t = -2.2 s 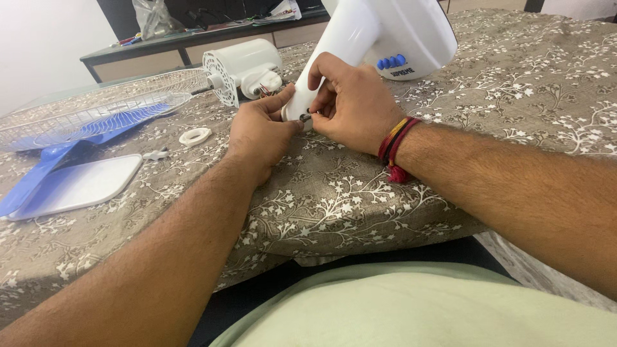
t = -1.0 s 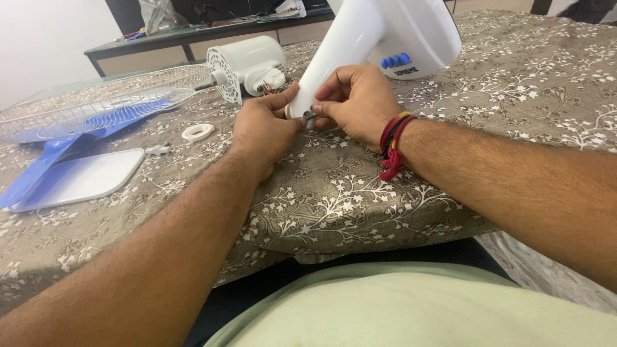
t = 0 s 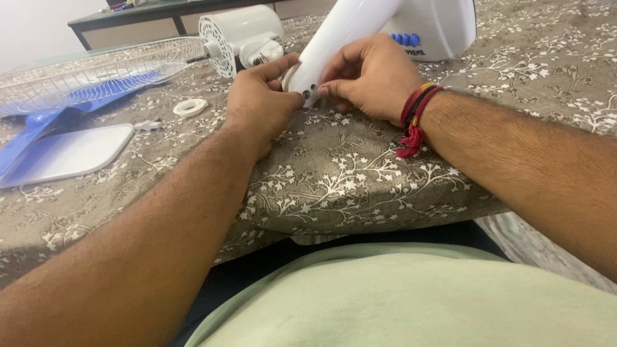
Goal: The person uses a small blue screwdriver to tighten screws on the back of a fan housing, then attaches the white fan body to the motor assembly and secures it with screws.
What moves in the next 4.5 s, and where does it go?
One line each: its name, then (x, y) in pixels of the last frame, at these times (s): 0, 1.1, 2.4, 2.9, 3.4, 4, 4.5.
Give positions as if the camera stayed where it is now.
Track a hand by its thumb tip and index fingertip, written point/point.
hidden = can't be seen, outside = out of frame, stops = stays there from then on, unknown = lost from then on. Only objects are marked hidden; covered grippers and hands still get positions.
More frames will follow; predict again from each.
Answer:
white fan stand with blue buttons: (381, 19) (379, 25) (370, 15) (371, 11) (383, 6) stops
small blue screwdriver: hidden hidden hidden hidden (267, 115) (263, 112) (308, 102)
left hand: (299, 104)/(292, 58) (303, 101)/(295, 60) (300, 98)/(292, 61) (289, 91)/(281, 60) (248, 89)/(253, 68) (250, 116)/(248, 117) (292, 97)/(295, 83)
right hand: (324, 90)/(326, 88) (312, 98)/(314, 95) (321, 76)/(318, 82) (363, 90)/(356, 85) (348, 77)/(354, 59) (337, 73)/(349, 50) (319, 106)/(310, 98)

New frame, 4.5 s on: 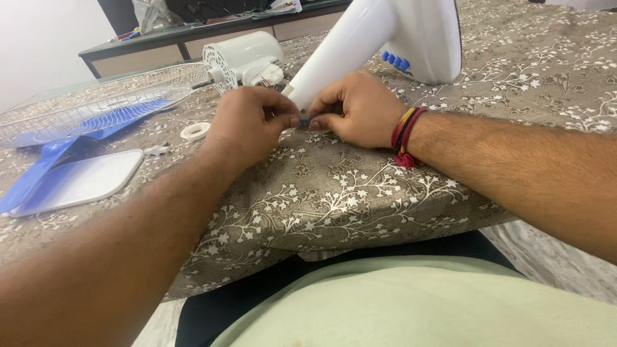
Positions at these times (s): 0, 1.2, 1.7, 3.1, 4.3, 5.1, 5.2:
white fan stand with blue buttons: (378, 35) (370, 35) (369, 33) (354, 38) stops
small blue screwdriver: (305, 121) (306, 108) hidden (290, 113) (295, 110) (294, 113) (295, 115)
left hand: (289, 118)/(292, 104) (295, 121)/(279, 86) (294, 120)/(281, 91) (277, 119)/(264, 81) (285, 122)/(268, 85) stops
right hand: (316, 125)/(307, 118) (315, 106)/(314, 106) (309, 115)/(315, 117) (305, 115)/(296, 113) (311, 105)/(296, 106) (306, 114)/(303, 118) (303, 114)/(303, 122)

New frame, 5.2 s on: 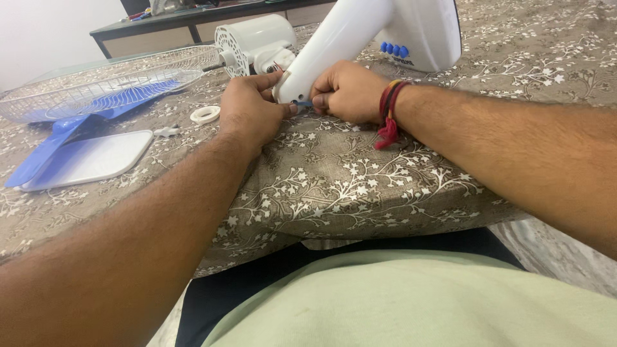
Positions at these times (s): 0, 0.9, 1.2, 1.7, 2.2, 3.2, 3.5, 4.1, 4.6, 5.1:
small blue screwdriver: (307, 104) (308, 106) (324, 58) (310, 103) (308, 105) (305, 107) (306, 105) stops
right hand: (314, 104)/(314, 111) (319, 111)/(318, 111) (321, 76)/(319, 78) (318, 104)/(313, 100) (321, 100)/(314, 99) (313, 111)/(317, 107) (314, 107)/(326, 89) (316, 105)/(333, 91) (318, 104)/(311, 101) (316, 109)/(315, 105)

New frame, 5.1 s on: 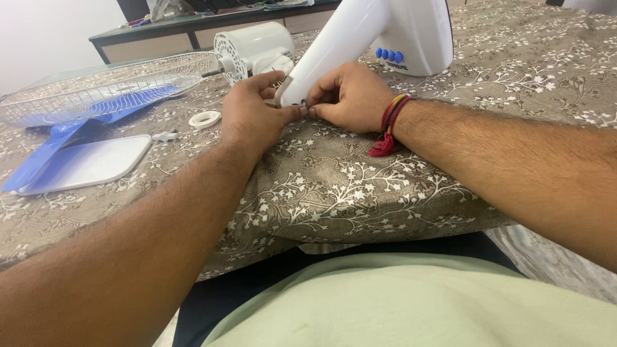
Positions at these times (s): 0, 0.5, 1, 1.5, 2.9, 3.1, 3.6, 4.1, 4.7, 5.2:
white fan stand with blue buttons: (372, 28) (371, 27) (371, 27) (371, 27) (354, 26) (355, 26) (347, 26) (361, 31) (346, 25) (321, 14)
small blue screwdriver: (308, 107) (306, 102) hidden hidden hidden hidden hidden hidden hidden (358, 100)
small metal nut: hidden hidden hidden hidden (300, 101) (299, 102) (297, 99) (287, 101) (277, 104) hidden
left hand: (303, 114)/(281, 76) (304, 113)/(304, 100) (298, 110)/(301, 104) (298, 105)/(296, 103) (293, 97)/(285, 90) (294, 99)/(285, 92) (292, 98)/(285, 95) (288, 101)/(282, 90) (268, 99)/(266, 92) (247, 100)/(253, 93)
right hand: (314, 114)/(313, 110) (313, 111)/(309, 106) (337, 108)/(330, 103) (306, 109)/(303, 101) (306, 97)/(302, 95) (305, 99)/(302, 97) (302, 101)/(302, 102) (314, 133)/(309, 126) (288, 113)/(289, 111) (261, 100)/(261, 98)

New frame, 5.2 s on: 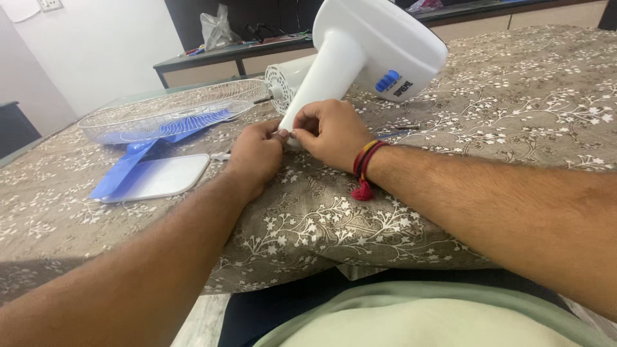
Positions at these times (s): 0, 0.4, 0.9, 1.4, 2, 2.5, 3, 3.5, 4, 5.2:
white fan stand with blue buttons: (355, 58) (350, 59) (346, 62) (346, 62) (346, 63) (346, 61) (355, 60) (343, 65) stops
small blue screwdriver: (388, 134) (388, 134) (388, 134) (388, 134) (388, 134) (388, 134) (377, 137) (366, 139) (311, 141) (309, 141)
left hand: (284, 133)/(290, 126) (289, 132)/(294, 132) (289, 132)/(295, 135) (287, 132)/(293, 134) (288, 131)/(296, 136) (288, 132)/(292, 134) (294, 135)/(295, 136) (290, 132)/(288, 136) (285, 132)/(288, 135) (297, 142)/(292, 139)
right hand: (296, 135)/(297, 133) (300, 135)/(300, 131) (299, 136)/(302, 131) (299, 142)/(301, 136) (297, 143)/(303, 140) (300, 138)/(303, 135) (310, 141)/(314, 135) (375, 140)/(369, 137) (324, 138)/(319, 138) (313, 136)/(311, 141)

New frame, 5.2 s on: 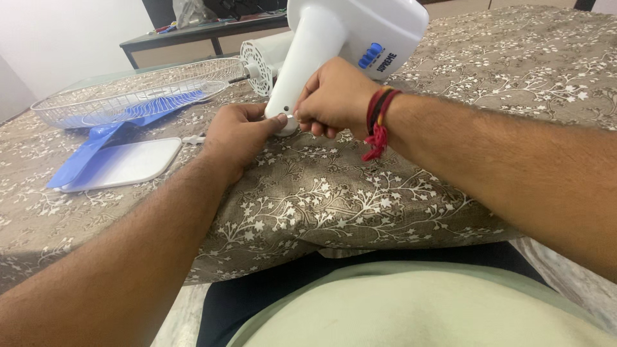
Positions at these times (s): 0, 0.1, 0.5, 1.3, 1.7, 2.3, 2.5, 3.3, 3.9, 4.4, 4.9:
white fan stand with blue buttons: (334, 40) (335, 41) (338, 42) (341, 43) (349, 44) (348, 42) (347, 43) (327, 41) stops
small blue screwdriver: (297, 118) (297, 118) (299, 117) hidden hidden (309, 133) (308, 130) (302, 111) (293, 119) hidden hidden
left hand: (284, 120)/(279, 117) (284, 122)/(278, 118) (282, 123)/(276, 113) (283, 125)/(270, 96) (286, 122)/(271, 92) (286, 120)/(273, 96) (283, 118)/(273, 100) (279, 113)/(274, 111) (281, 113)/(276, 111) (285, 115)/(277, 109) (286, 120)/(277, 95)
right hand: (300, 114)/(299, 119) (298, 113)/(297, 115) (301, 111)/(298, 113) (293, 117)/(292, 118) (290, 115)/(292, 114) (287, 122)/(291, 126) (290, 125)/(291, 126) (300, 111)/(300, 115) (290, 119)/(293, 125) stops

